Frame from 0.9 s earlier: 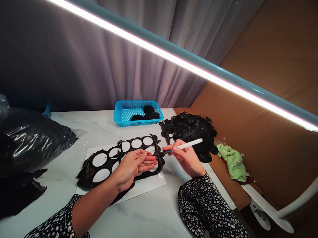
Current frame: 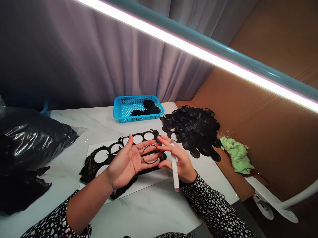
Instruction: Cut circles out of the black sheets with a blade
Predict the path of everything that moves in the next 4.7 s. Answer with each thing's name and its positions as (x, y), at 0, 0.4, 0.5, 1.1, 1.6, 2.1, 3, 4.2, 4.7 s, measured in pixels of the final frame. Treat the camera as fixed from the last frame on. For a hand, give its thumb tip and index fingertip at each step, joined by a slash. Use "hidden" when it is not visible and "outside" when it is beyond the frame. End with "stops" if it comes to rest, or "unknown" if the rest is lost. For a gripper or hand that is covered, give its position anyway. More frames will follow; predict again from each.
black sheet with round holes: (117, 153) (117, 153) (117, 153) (117, 153) (117, 153) (117, 153) (126, 173) (120, 169) (117, 176)
white-handled blade: (174, 169) (172, 156) (178, 152) (180, 155) (180, 154) (173, 150) (173, 148) (180, 177) (159, 140)
thin black rings: (151, 154) (155, 157) (155, 155) (156, 153) (134, 113) stops
left hand: (136, 134)/(157, 141) (146, 143)/(160, 149) (145, 142)/(159, 148) (153, 148)/(159, 148) (142, 104)/(141, 104) (101, 141)/(94, 144) (66, 185)/(72, 178) (66, 211)/(65, 221) (91, 153)/(89, 155)
right hand: (158, 164)/(157, 149) (160, 148)/(158, 150) (164, 144)/(158, 146) (166, 144)/(158, 144) (166, 143)/(161, 140) (164, 146)/(163, 146) (164, 149)/(166, 150) (171, 172)/(171, 176) (155, 139)/(157, 138)

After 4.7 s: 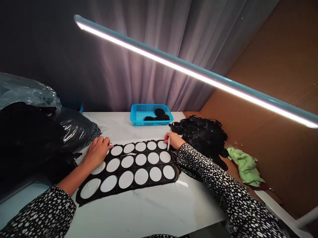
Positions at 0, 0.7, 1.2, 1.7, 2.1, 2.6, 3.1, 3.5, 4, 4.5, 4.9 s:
white-handled blade: (168, 143) (176, 137) (184, 132) (172, 140) (166, 159) (180, 147) (185, 146) (206, 152) (191, 167) (185, 174) (208, 144)
left hand: (112, 146)/(110, 147) (157, 160)/(157, 149) (161, 161)/(160, 149) (160, 160)/(159, 149) (160, 161)/(161, 150) (164, 172)/(163, 159) (164, 179)/(168, 167) (177, 190)/(182, 176) (166, 190)/(169, 175) stops
right hand: (165, 141)/(166, 141) (166, 135)/(165, 138) (171, 132)/(172, 134) (162, 145)/(164, 146) (162, 146)/(162, 147) (170, 149)/(171, 153) (173, 148)/(175, 151) (193, 147)/(196, 150) (177, 167)/(182, 172) (172, 175)/(174, 179) (194, 143)/(195, 147)

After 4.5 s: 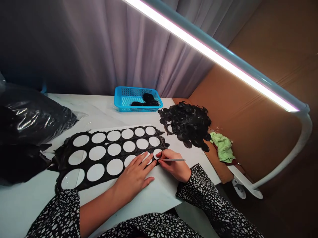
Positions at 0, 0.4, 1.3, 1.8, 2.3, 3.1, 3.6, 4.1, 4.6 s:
white-handled blade: (171, 160) (194, 131) (160, 161) (160, 163) (176, 130) (167, 130) (150, 133) (156, 116) (154, 125)
bunch of black rings: hidden hidden (144, 160) (144, 160) hidden hidden hidden (148, 118) (140, 133)
left hand: (154, 177)/(158, 162) (152, 177)/(157, 162) (143, 187)/(146, 169) (142, 186)/(145, 169) (140, 187)/(145, 171) (132, 180)/(135, 162) (143, 163)/(141, 147) (142, 162)/(142, 148) (127, 175)/(128, 158)
right hand: (159, 162)/(161, 166) (181, 130)/(182, 134) (146, 167)/(152, 169) (147, 167)/(150, 170) (168, 129)/(169, 133) (154, 132)/(157, 135) (139, 137)/(143, 139) (151, 116)/(151, 118) (141, 130)/(147, 131)

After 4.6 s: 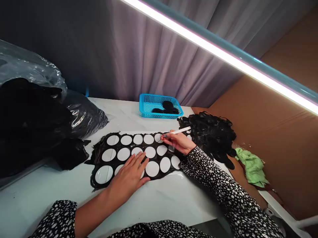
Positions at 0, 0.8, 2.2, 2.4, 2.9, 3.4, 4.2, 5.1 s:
black sheet with round holes: (134, 156) (134, 156) (134, 156) (134, 156) (134, 156) (134, 156) (134, 156) (141, 157)
white-handled blade: (178, 132) (166, 148) (164, 153) (164, 152) (175, 122) (152, 150) (145, 178) (169, 125)
bunch of black rings: (163, 138) (152, 158) hidden hidden hidden hidden (136, 155) hidden
left hand: (150, 176)/(151, 159) (148, 159)/(150, 161) (150, 181)/(153, 169) (149, 181)/(153, 169) (147, 183)/(154, 171) (137, 182)/(137, 166) (137, 183)/(137, 168) (180, 187)/(172, 166)
right hand: (165, 134)/(170, 136) (157, 156)/(161, 156) (150, 157)/(155, 160) (151, 158)/(155, 161) (168, 124)/(169, 127) (137, 157)/(144, 158) (138, 162)/(140, 165) (156, 124)/(160, 126)

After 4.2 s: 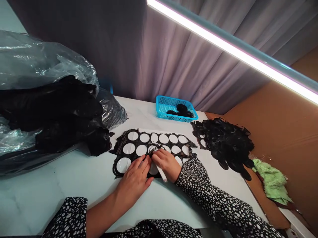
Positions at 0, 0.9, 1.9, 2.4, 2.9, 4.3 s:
black sheet with round holes: (152, 151) (157, 152) (161, 153) (156, 153) (156, 154) (160, 146)
white-handled blade: (161, 172) (189, 124) (159, 150) (167, 121) (149, 137) (190, 135)
bunch of black rings: (153, 149) hidden (152, 136) (156, 130) hidden hidden
left hand: (153, 175)/(153, 161) (195, 185)/(187, 164) (153, 168)/(153, 152) (148, 165)/(146, 149) (146, 162)/(141, 149) (143, 150)/(146, 149)
right hand: (155, 156)/(156, 159) (176, 122)/(180, 124) (152, 142)/(152, 143) (155, 126)/(159, 127) (138, 143)/(143, 144) (180, 135)/(183, 138)

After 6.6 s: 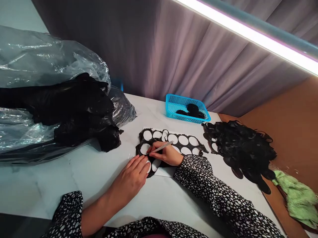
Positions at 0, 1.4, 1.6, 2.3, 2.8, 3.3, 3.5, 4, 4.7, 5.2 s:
white-handled blade: (160, 148) (240, 188) (254, 175) (240, 186) (226, 197) (233, 198) (248, 213) (239, 210) (225, 185) (231, 161)
bunch of black rings: hidden (219, 187) (220, 166) (214, 158) (209, 155) (211, 157) (216, 167) (214, 160) (200, 130) (186, 105)
left hand: (146, 171)/(151, 164) (216, 187)/(221, 174) (216, 162)/(213, 151) (223, 147)/(225, 152) (223, 134)/(232, 141) (223, 136)/(233, 145) (233, 158)/(225, 166) (227, 169)/(227, 161) (207, 130)/(208, 122) (194, 99)/(191, 100)
right hand: (149, 155)/(152, 156) (237, 196)/(230, 195) (247, 180)/(242, 181) (222, 188)/(226, 192) (201, 182)/(206, 184) (208, 180)/(211, 185) (215, 189)/(218, 194) (221, 173)/(216, 177) (206, 163)/(204, 164) (218, 150)/(217, 152)

